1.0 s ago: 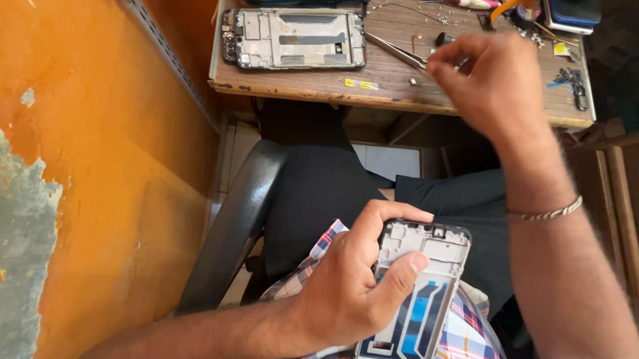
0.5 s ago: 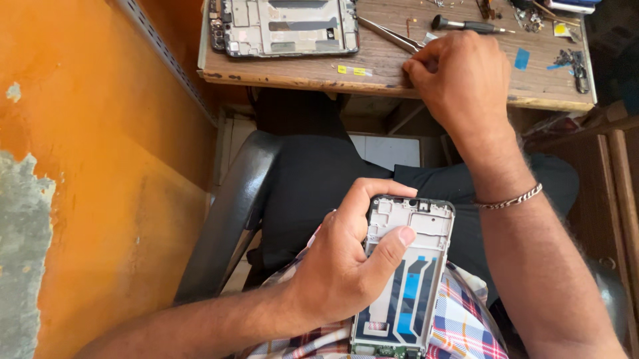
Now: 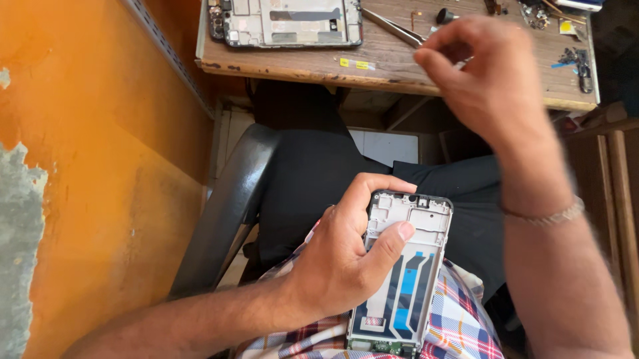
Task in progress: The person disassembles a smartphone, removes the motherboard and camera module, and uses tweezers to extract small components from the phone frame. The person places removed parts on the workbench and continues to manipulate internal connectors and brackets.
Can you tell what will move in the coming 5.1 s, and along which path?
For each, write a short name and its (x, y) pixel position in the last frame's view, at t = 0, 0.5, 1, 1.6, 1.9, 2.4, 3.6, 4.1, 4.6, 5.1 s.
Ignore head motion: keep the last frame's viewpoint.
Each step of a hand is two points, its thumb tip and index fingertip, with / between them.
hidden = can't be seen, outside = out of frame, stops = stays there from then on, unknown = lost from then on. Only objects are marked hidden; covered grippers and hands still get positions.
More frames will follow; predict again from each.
phone frame with blue strips: (398, 272) (395, 270) (401, 267) (407, 268) (406, 268) (407, 277) (416, 280) stops
tiny black phone component: (427, 143) (437, 202) (443, 200) (448, 199) (444, 201) (452, 210) (453, 215) hidden hidden hidden
left hand: (409, 227)/(407, 191) (408, 228)/(406, 189) (411, 231)/(412, 187) (417, 235)/(418, 187) (421, 228)/(418, 183) (428, 229)/(423, 206) (440, 227)/(426, 213) (436, 240)/(431, 221) (435, 237)/(431, 218) (422, 244)/(428, 217)
right hand: (422, 55)/(431, 50) (445, 215)/(461, 196) (451, 206)/(464, 195) (463, 207)/(464, 194) (462, 211)/(456, 191) (466, 227)/(465, 205) (463, 225)/(457, 206) (460, 226)/(465, 216) (462, 226)/(464, 216) (454, 228)/(450, 213)

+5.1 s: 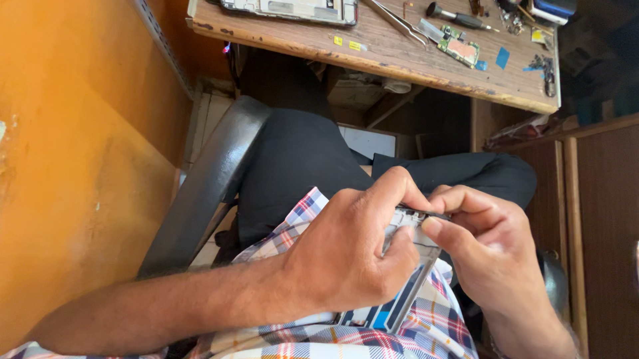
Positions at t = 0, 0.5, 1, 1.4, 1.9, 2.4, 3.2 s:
phone frame with blue strips: (391, 275) (378, 264) (377, 265) (384, 265) (406, 276) (427, 177) (414, 146)
left hand: (407, 234)/(415, 208) (386, 196)/(392, 182) (384, 193)/(390, 185) (397, 205)/(401, 182) (423, 222)/(428, 194) (429, 167)/(425, 147) (411, 137)/(407, 133)
right hand: (431, 226)/(428, 211) (442, 199)/(396, 197) (428, 194)/(397, 195) (424, 201)/(407, 198) (433, 215)/(427, 212) (476, 135)/(462, 131) (422, 47)/(425, 33)

